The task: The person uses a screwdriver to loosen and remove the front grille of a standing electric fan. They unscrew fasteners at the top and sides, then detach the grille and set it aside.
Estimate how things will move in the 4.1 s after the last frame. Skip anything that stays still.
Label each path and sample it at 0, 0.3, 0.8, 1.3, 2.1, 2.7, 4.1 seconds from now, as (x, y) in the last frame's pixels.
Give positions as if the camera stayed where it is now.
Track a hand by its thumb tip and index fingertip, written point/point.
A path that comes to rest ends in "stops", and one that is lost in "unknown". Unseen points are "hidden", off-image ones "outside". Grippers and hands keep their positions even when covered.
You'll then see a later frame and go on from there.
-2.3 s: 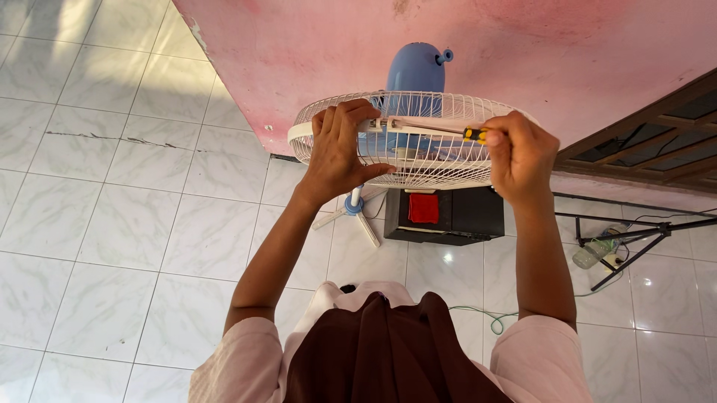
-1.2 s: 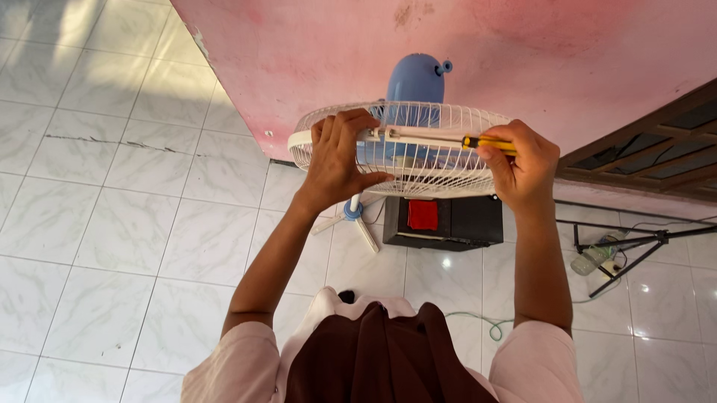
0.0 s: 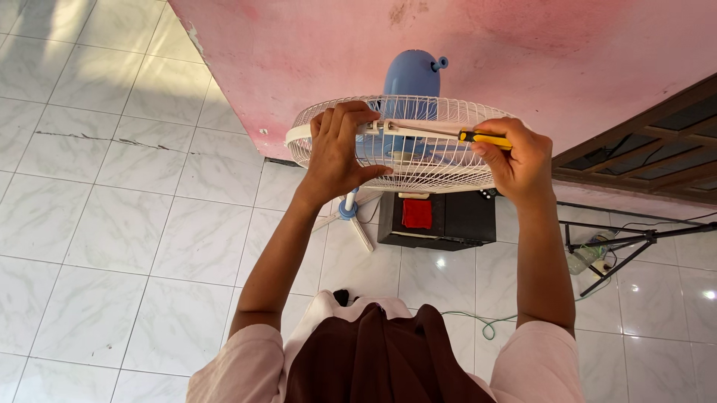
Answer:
left hand: (391, 177)/(374, 114) (392, 176)/(374, 112) (391, 177)/(372, 115) (392, 175)/(372, 111) (393, 179)/(374, 117) (378, 137)/(368, 123) (383, 143)/(373, 128)
right hand: (471, 143)/(482, 129) (476, 133)/(483, 135) (470, 147)/(480, 126) (475, 133)/(482, 134) (489, 132)/(492, 138) (474, 147)/(487, 138) (472, 148)/(493, 131)

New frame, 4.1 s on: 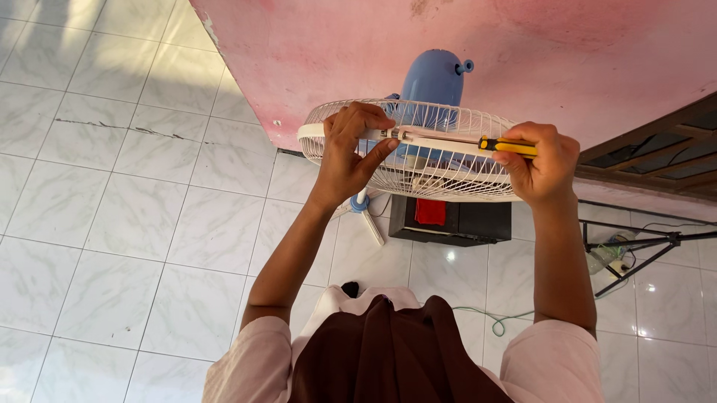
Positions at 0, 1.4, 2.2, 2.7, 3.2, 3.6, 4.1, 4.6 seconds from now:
yellow and black screwdriver: (481, 143) (480, 143) (478, 147) (474, 146) stops
left hand: (398, 143)/(389, 127) (389, 138)/(386, 124) (391, 139)/(386, 125) (387, 138)/(382, 126) (387, 138)/(380, 126) (386, 134)/(380, 122) (387, 138)/(382, 124) (389, 140)/(387, 123)
right hand: (490, 150)/(513, 133) (494, 135)/(506, 139) (493, 133)/(504, 148) (484, 150)/(499, 146) (481, 152)/(500, 141) (481, 139)/(489, 144) (472, 146)/(484, 146) (485, 140)/(488, 139)

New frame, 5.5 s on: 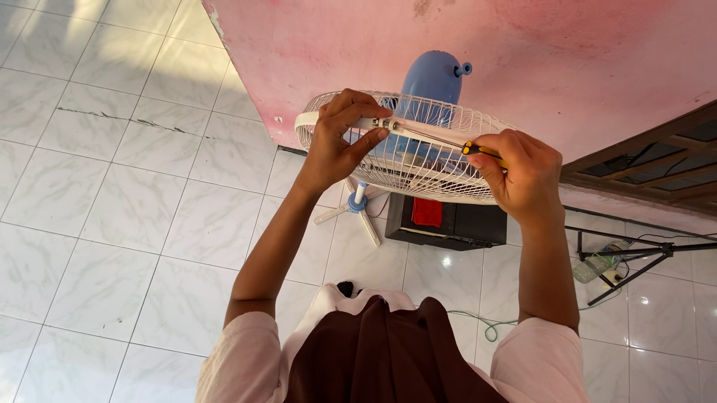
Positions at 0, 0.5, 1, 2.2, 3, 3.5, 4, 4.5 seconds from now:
yellow and black screwdriver: (465, 148) (465, 141) (469, 133) (466, 130) (470, 134) (470, 138) stops
right hand: (465, 155)/(484, 145) (467, 147)/(487, 137) (471, 140)/(497, 124) (479, 125)/(483, 123) (481, 138)/(491, 133) (481, 144)/(497, 133) (467, 148)/(489, 136) (463, 145)/(482, 135)

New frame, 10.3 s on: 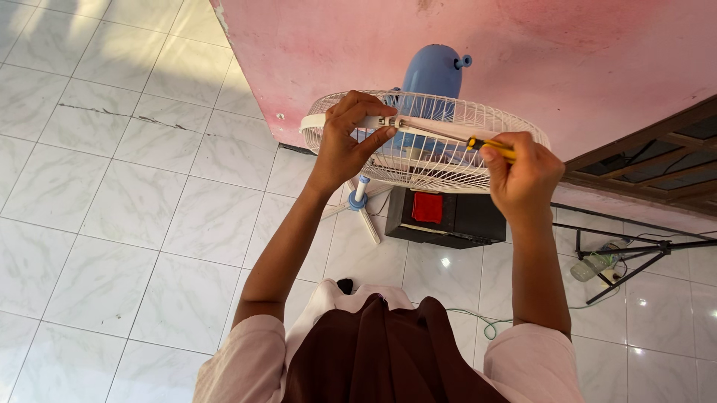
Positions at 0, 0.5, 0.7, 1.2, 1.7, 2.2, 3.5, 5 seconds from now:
yellow and black screwdriver: (469, 142) (470, 148) (473, 145) (499, 147) (508, 152) (504, 159) (490, 136) (485, 133)
left hand: (397, 132)/(393, 114) (399, 133)/(395, 113) (399, 136)/(395, 116) (398, 132)/(394, 112) (398, 134)/(397, 113) (372, 105)/(390, 97) (431, 167)/(396, 97) (430, 162)/(394, 92)
right hand: (480, 144)/(498, 139) (480, 152)/(503, 144) (483, 147)/(499, 140) (497, 157)/(513, 147) (506, 164)/(520, 156) (503, 170)/(518, 163) (496, 141)/(505, 133) (501, 146)/(520, 132)

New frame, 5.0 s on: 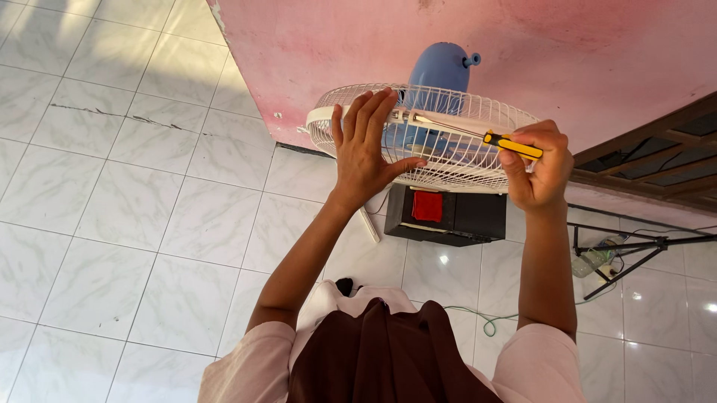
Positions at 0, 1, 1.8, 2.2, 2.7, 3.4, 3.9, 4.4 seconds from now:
yellow and black screwdriver: (485, 138) (486, 134) (480, 134) (479, 136) (478, 138) (472, 143) (477, 143) (480, 147)
right hand: (502, 151)/(521, 137) (497, 139)/(507, 127) (488, 147)/(506, 132) (487, 150)/(508, 132) (484, 138)/(495, 137) (483, 139)/(491, 146) (482, 156)/(498, 141) (482, 156)/(500, 143)

